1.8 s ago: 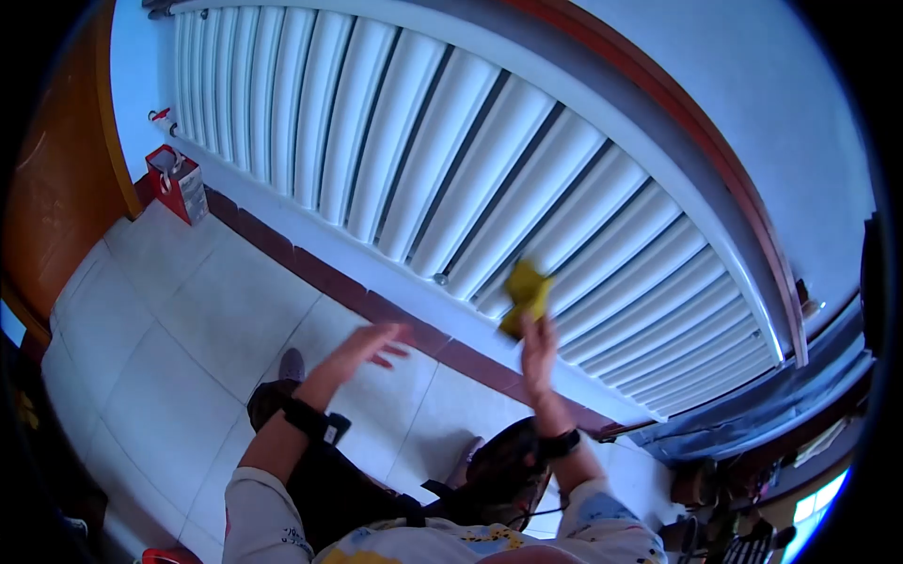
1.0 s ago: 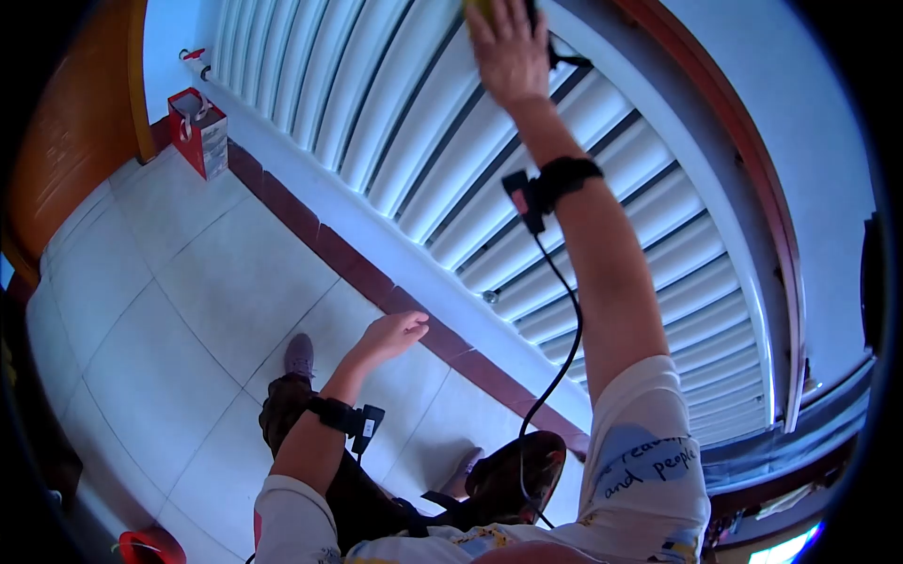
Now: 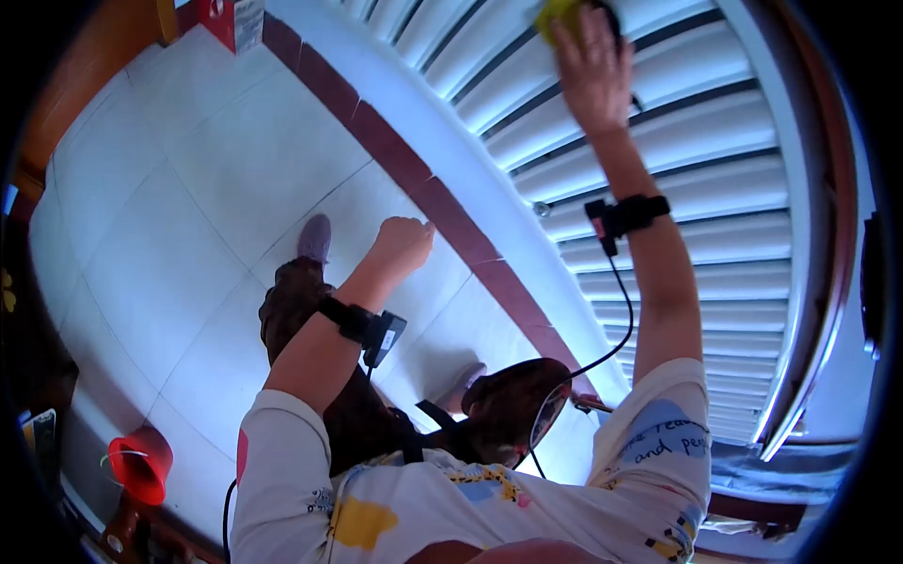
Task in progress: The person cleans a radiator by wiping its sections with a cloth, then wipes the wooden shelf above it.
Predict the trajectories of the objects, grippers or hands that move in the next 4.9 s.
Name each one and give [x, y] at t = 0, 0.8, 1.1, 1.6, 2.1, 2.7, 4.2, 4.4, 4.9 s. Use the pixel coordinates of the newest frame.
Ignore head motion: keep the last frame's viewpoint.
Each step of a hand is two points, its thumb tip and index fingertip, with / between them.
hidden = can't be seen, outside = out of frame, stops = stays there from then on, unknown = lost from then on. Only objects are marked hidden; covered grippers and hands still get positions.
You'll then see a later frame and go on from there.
yellow cloth with black trim: [569, 20] outside outside [454, 99] [696, 78] [483, 135] [588, 151] [748, 138] [586, 195]
left hand: [434, 251]/[426, 235] [429, 259]/[424, 246] [431, 251]/[431, 247] [432, 261]/[428, 247] [418, 262]/[418, 258] [430, 255]/[430, 254] [433, 264]/[426, 249] [429, 266]/[424, 251] [426, 261]/[426, 242]
right hand: [562, 55]/[556, 22] outside outside [472, 121]/[453, 105] [704, 72]/[716, 40] [501, 169]/[484, 146] [611, 189]/[588, 169] [752, 173]/[753, 148] [596, 223]/[590, 203]

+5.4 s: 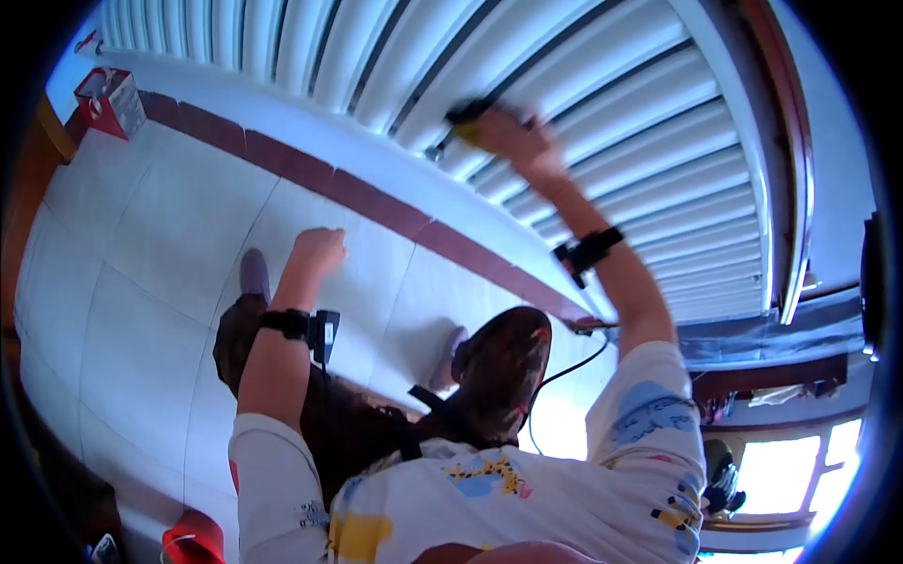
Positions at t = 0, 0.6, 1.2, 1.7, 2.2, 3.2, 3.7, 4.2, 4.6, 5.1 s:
yellow cloth with black trim: [477, 124] [513, 99] [495, 117] [512, 85] [490, 108] [522, 124] [602, 137] [474, 224] [447, 158] [431, 250]
left hand: [346, 254]/[341, 238] [351, 249]/[345, 230] [346, 262]/[339, 245] [353, 252]/[345, 241] [350, 251]/[346, 248] [351, 248]/[347, 243] [355, 253]/[351, 242] [357, 254]/[351, 242] [355, 253]/[350, 238] [393, 235]/[378, 209]
right hand: [506, 141]/[484, 125] [533, 138]/[513, 112] [535, 147]/[508, 128] [525, 112]/[510, 92] [534, 131]/[507, 112] [550, 142]/[537, 133] [614, 136]/[604, 113] [482, 224]/[469, 214] [467, 165]/[451, 151] [452, 254]/[442, 247]

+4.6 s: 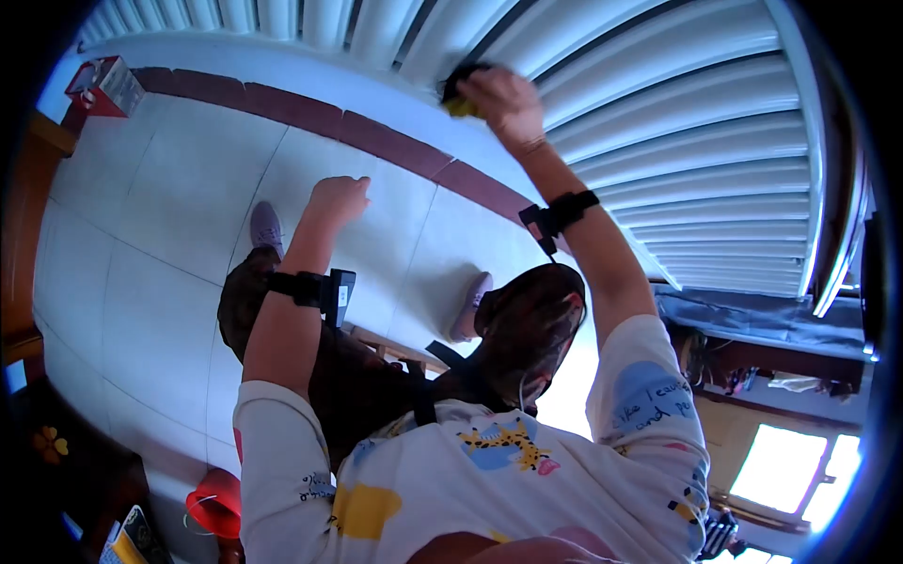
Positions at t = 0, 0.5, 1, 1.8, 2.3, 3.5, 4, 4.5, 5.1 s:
yellow cloth with black trim: [463, 93] [449, 196] [450, 235] [344, 252] [325, 243] [298, 274] [330, 327] [96, 333] hidden
small wooden folding stool: [395, 355] [395, 355] [395, 355] [388, 350] [396, 359] [411, 363] [438, 404] [283, 411] [140, 252]
left hand: [365, 203]/[358, 187] [404, 182]/[387, 153] [430, 211]/[445, 219] [348, 247]/[334, 240] [321, 260]/[313, 260] [327, 260]/[324, 262] [335, 335]/[337, 333] [91, 341]/[99, 351] unknown
right hand: [487, 102]/[467, 85] [473, 201]/[463, 193] [485, 237]/[458, 219] [407, 386]/[397, 375] [455, 373]/[440, 369] [395, 384]/[395, 385] [473, 455]/[461, 435] [332, 464]/[357, 476] [135, 299]/[153, 308]

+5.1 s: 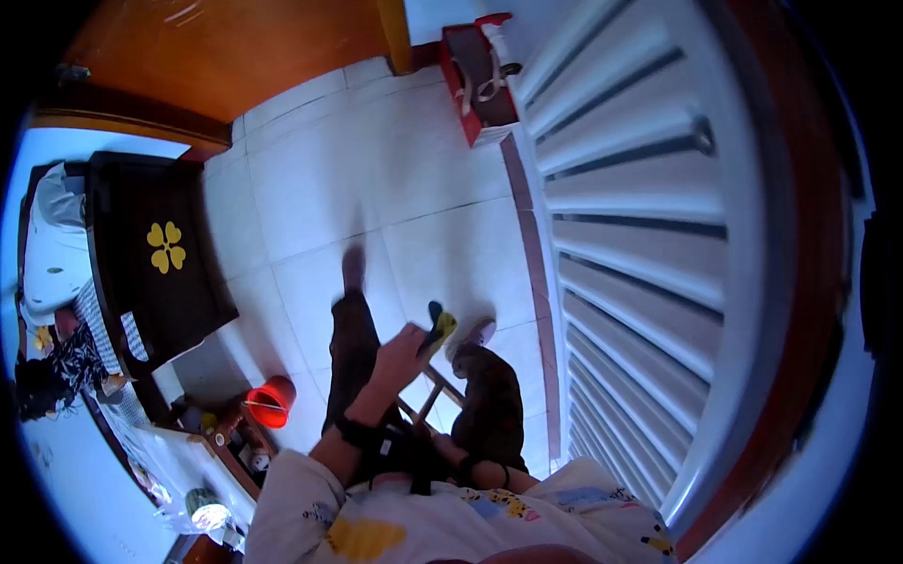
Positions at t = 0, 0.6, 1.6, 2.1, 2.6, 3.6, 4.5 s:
yellow cloth with black trim: [439, 329] [415, 236] [473, 181] [471, 239] [684, 27] [721, 417] [645, 311]
small wooden folding stool: [430, 400] [392, 328] [405, 282] stops
left hand: [434, 347]/[427, 340] [413, 241]/[407, 239] [476, 185]/[465, 178] [473, 208]/[480, 224] [468, 188]/[476, 172] [460, 196]/[465, 180] [462, 204]/[467, 188]
right hand: [426, 448]/[424, 444] [385, 351]/[386, 338] [467, 210]/[479, 196] [479, 229]/[489, 217] [631, 19]/outside [690, 405]/[714, 398] [612, 290]/[634, 282]

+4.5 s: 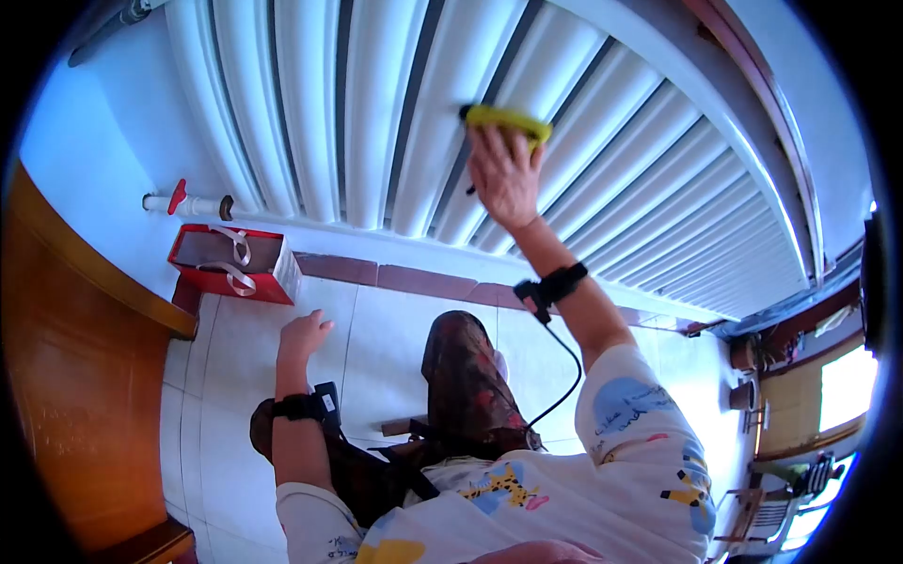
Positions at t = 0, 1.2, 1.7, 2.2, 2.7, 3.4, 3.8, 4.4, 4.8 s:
yellow cloth with black trim: [505, 127] [554, 148] [489, 239] [637, 147] [513, 249] [590, 191] [526, 260] [541, 73] [448, 236]
right hand: [474, 163]/[469, 131] [522, 176]/[518, 150] [502, 262]/[480, 245] [594, 140]/[619, 114] [503, 268]/[502, 244] [569, 204]/[586, 189] [520, 279]/[521, 253] [508, 102]/[506, 75] [454, 256]/[433, 246]

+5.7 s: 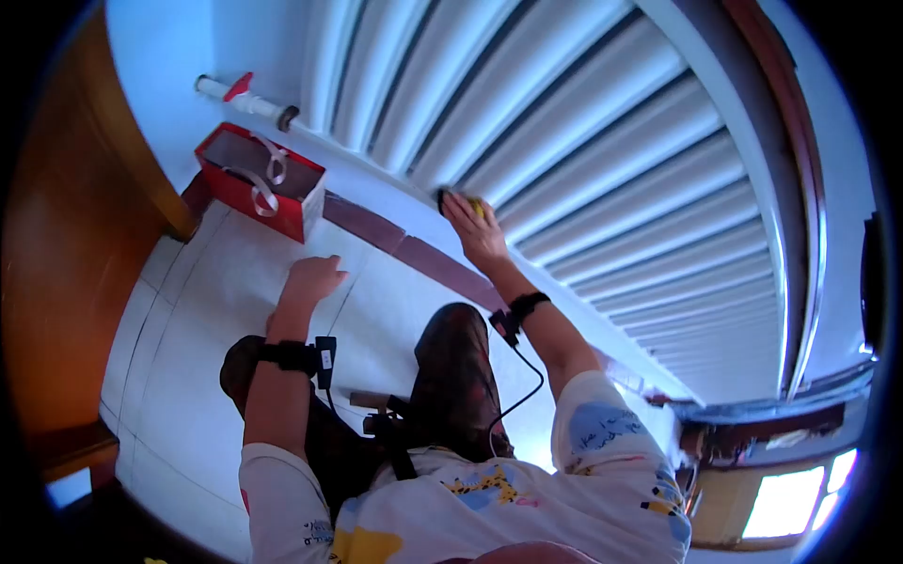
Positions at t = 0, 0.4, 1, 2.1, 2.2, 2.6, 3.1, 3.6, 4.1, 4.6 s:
yellow cloth with black trim: [463, 206] [591, 4] [412, 180] [380, 162] [380, 167] outside [318, 132] outside [281, 77] [325, 134]
right hand: [466, 227]/[449, 206] [609, 21]/outside [421, 206]/[406, 195] [386, 186]/[369, 179] [388, 191]/[371, 186] outside [329, 154]/[317, 145] outside [293, 96]/[278, 89] [339, 162]/[320, 151]

